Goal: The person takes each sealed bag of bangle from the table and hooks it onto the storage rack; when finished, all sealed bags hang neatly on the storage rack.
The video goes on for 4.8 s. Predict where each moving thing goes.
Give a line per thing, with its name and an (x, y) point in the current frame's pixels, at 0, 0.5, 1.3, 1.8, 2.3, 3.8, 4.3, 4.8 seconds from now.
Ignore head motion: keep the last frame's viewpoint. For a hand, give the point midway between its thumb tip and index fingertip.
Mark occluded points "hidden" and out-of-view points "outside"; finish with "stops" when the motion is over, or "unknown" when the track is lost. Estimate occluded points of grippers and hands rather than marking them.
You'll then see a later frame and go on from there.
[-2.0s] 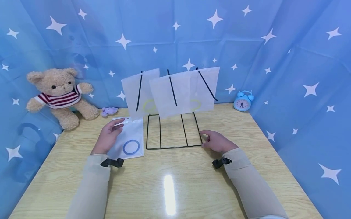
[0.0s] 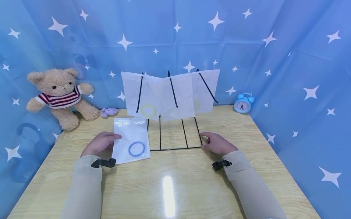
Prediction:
white sealed bag with blue bangle: (132, 140) (123, 130) (108, 113) (102, 110) (101, 111) (130, 128) (131, 127) (133, 116)
left hand: (122, 137) (114, 128) (98, 119) (91, 119) (91, 119) (117, 123) (119, 122) (120, 118)

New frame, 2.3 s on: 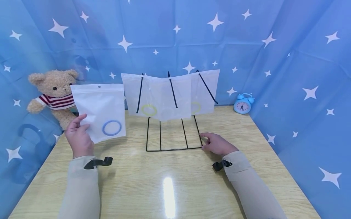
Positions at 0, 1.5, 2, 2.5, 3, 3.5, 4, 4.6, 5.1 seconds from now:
white sealed bag with blue bangle: (101, 112) (130, 128) (131, 127) (133, 117) (135, 114) (142, 112) (142, 114) (141, 111) (140, 105)
left hand: (92, 119) (117, 124) (119, 123) (120, 119) (120, 119) (129, 126) (137, 133) (133, 128) (129, 123)

